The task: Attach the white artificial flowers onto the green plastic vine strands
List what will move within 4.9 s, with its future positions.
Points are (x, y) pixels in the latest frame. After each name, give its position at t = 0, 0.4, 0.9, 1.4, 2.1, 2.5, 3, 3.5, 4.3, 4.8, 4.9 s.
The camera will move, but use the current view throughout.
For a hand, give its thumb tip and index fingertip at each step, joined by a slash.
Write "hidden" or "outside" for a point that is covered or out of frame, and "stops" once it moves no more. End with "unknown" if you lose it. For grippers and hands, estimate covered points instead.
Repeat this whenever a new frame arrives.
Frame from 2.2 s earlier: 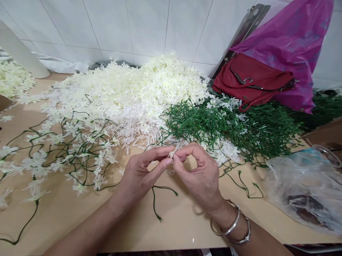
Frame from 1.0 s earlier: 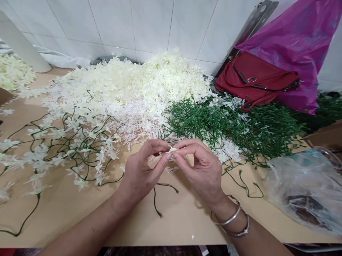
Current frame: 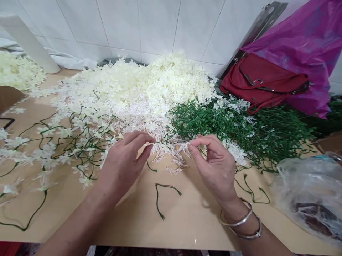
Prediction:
white artificial flower with stamen: (184, 147) (182, 147) (180, 149) (180, 148) (179, 149) (182, 146) (185, 148) (178, 156) (171, 175) (181, 156) (180, 156)
green plastic vine strand: (149, 164) (149, 151) (151, 148) (157, 155) (172, 168) (166, 159) (160, 146) (166, 151) stops
left hand: (150, 144)/(154, 144) (147, 147)/(147, 151) (146, 146)/(145, 152) (160, 152)/(163, 153) (167, 166)/(171, 168) (164, 158)/(168, 156) (161, 148)/(157, 141) (165, 152)/(168, 152) (157, 142)/(157, 143) (167, 149)/(167, 153) (169, 150)/(169, 155)
right hand: (192, 145)/(189, 148) (188, 146)/(186, 149) (185, 148)/(182, 151) (185, 148)/(183, 148) (185, 150)/(183, 151) (183, 146)/(186, 145) (184, 148)/(187, 146) (178, 156)/(181, 151) (169, 176)/(171, 174) (180, 155)/(183, 152) (179, 156)/(183, 152)

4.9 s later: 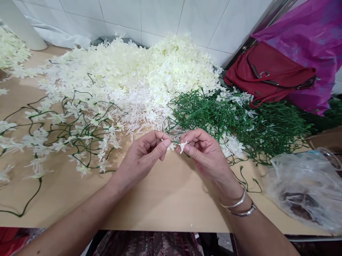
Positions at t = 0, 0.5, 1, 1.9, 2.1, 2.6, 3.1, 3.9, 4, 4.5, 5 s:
white artificial flower with stamen: (183, 146) (183, 146) (178, 147) (177, 152) (177, 153) (179, 150) (178, 155) hidden hidden hidden hidden
green plastic vine strand: (170, 140) (173, 142) (165, 155) (159, 168) (158, 172) (158, 176) (156, 180) (158, 160) (156, 156) hidden hidden
white artificial flower: hidden hidden hidden hidden hidden hidden hidden (171, 146) (171, 146) (174, 146) (161, 134)
left hand: (172, 141)/(172, 146) (174, 142)/(174, 147) (177, 145)/(173, 152) (176, 151)/(173, 157) (176, 152)/(173, 158) (176, 150)/(175, 158) (175, 153)/(174, 162) (166, 137)/(168, 134) (164, 137)/(166, 131) (173, 146)/(173, 143) (159, 134)/(156, 137)
right hand: (182, 146)/(185, 143) (183, 145)/(186, 143) (177, 146)/(181, 145) (176, 153)/(179, 152) (175, 154)/(178, 153) (178, 150)/(179, 148) (176, 155)/(180, 154) (181, 144)/(183, 146) (179, 148)/(178, 150) (180, 147)/(173, 151) (164, 153)/(161, 149)

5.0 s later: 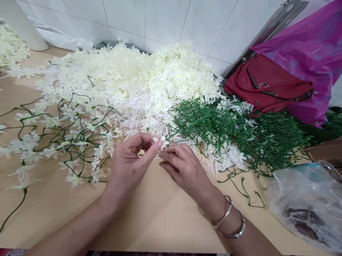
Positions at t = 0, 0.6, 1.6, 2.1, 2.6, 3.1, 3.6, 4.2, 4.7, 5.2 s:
white artificial flower: (161, 142) (162, 139) (166, 142) (174, 152) (175, 153) (174, 152) (163, 141) (172, 148) (179, 152) (175, 151)
white artificial flower: hidden hidden hidden hidden hidden (177, 153) (162, 172) stops
thin white plastic stamen: hidden (174, 150) (177, 147) (180, 148) (183, 149) (187, 149) (173, 161) (187, 155) (188, 159) (180, 150)
left hand: (160, 142)/(157, 146) (160, 139)/(158, 141) (164, 143)/(161, 143) (174, 153)/(170, 158) (174, 153)/(170, 159) (172, 149)/(170, 156) (164, 141)/(158, 143) (170, 148)/(168, 151) (174, 156)/(178, 155) (175, 153)/(176, 151)
right hand: (164, 162)/(160, 157) (177, 152)/(176, 156) (182, 149)/(178, 148) (179, 152)/(178, 155) (180, 150)/(179, 158) (183, 149)/(182, 150) (173, 162)/(169, 162) (181, 154)/(181, 155) (181, 154)/(182, 159) (179, 153)/(179, 155)

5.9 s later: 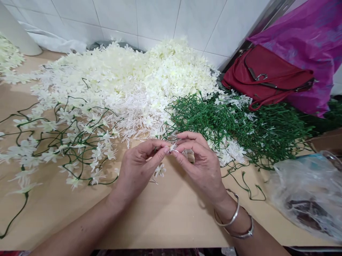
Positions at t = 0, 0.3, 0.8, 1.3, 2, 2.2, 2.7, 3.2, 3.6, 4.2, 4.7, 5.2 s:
white artificial flower with stamen: hidden hidden (177, 150) (155, 173) (174, 193) (181, 201) (170, 184) (173, 184) (173, 183) (173, 192) (173, 193) (175, 189)
green plastic vine strand: hidden hidden (166, 140) (150, 158) (165, 176) (170, 183) (160, 172) (162, 172) (161, 172) (160, 178) stops
white artificial flower: (173, 148) (175, 149) (182, 150) (165, 166) (192, 161) (195, 162) (183, 153) (182, 152) (179, 153) (174, 152) (172, 153) (176, 152)
thin white plastic stamen: (177, 150) (183, 150) (188, 151) (170, 163) (201, 158) (206, 160) (190, 149) (187, 149) (185, 150) (178, 149) stops
left hand: (169, 150)/(170, 150) (170, 151)/(172, 149) (162, 143)/(166, 134) (152, 135)/(156, 125) (174, 167)/(192, 160) (173, 164)/(188, 158) (168, 150)/(167, 151) (172, 154)/(172, 155) (172, 155)/(171, 157) stops
right hand: (174, 151)/(175, 153) (175, 150)/(177, 147) (183, 149)/(183, 151) (165, 163)/(169, 166) (190, 160)/(196, 160) (195, 161)/(200, 161) (183, 152)/(184, 153) (180, 152)/(182, 152) (178, 152)/(181, 152) (172, 152)/(175, 154) (170, 154)/(176, 154) (175, 153)/(176, 150)

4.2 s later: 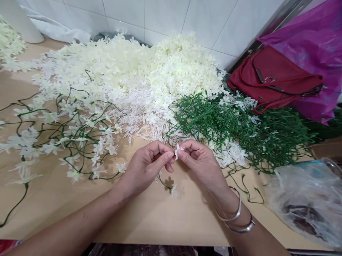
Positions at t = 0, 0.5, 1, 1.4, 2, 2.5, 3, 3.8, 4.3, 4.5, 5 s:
white artificial flower: (161, 169) (161, 169) (161, 169) (161, 169) (161, 169) (161, 169) (172, 153) (154, 134) (169, 143) (172, 146) (175, 150)
thin white plastic stamen: (154, 179) (154, 179) (154, 179) (154, 179) (154, 179) (154, 179) (157, 175) (161, 170) (187, 152) (185, 157) (179, 151)
left hand: (174, 153)/(171, 159) (173, 153)/(171, 159) (173, 153)/(172, 157) (173, 155)/(172, 160) (173, 153)/(173, 158) (98, 125)/(54, 76) (176, 157)/(180, 147) (159, 134)/(155, 133) (171, 146)/(170, 144) (172, 150)/(174, 146) (171, 155)/(177, 149)
right hand: (174, 151)/(177, 153) (173, 153)/(178, 154) (178, 152)/(179, 149) (176, 155)/(178, 155) (175, 156)/(178, 154) (167, 163)/(167, 159) (176, 153)/(176, 155) (162, 170)/(163, 173) (186, 146)/(188, 145) (182, 150)/(179, 151) (180, 151)/(177, 155)

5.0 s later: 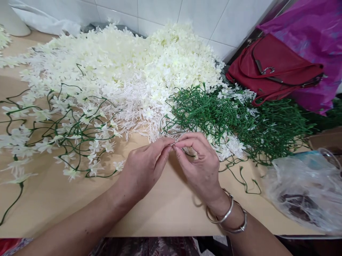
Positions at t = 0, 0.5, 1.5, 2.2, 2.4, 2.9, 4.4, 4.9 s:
white artificial flower: (173, 144) (176, 143) (179, 147) (192, 134) (206, 126) (200, 130) (176, 147) (175, 149)
thin white plastic stamen: (177, 145) (182, 145) (182, 151) (199, 136) (216, 128) (210, 131) (183, 146) (183, 148)
green plastic vine strand: hidden hidden hidden (175, 122) (174, 119) (160, 103) (170, 128) (162, 132)
left hand: (169, 149)/(175, 143) (169, 151)/(177, 144) (174, 150)/(177, 150) (171, 120)/(174, 112) (168, 120)/(170, 118) (153, 107)/(152, 107) (171, 115)/(166, 126) (171, 121)/(167, 115)
right hand: (178, 145)/(175, 149) (176, 146)/(180, 147) (178, 147)/(177, 145) (196, 134)/(198, 135) (209, 128)/(212, 130) (204, 131)/(206, 132) (180, 146)/(178, 148) (180, 147)/(178, 150)

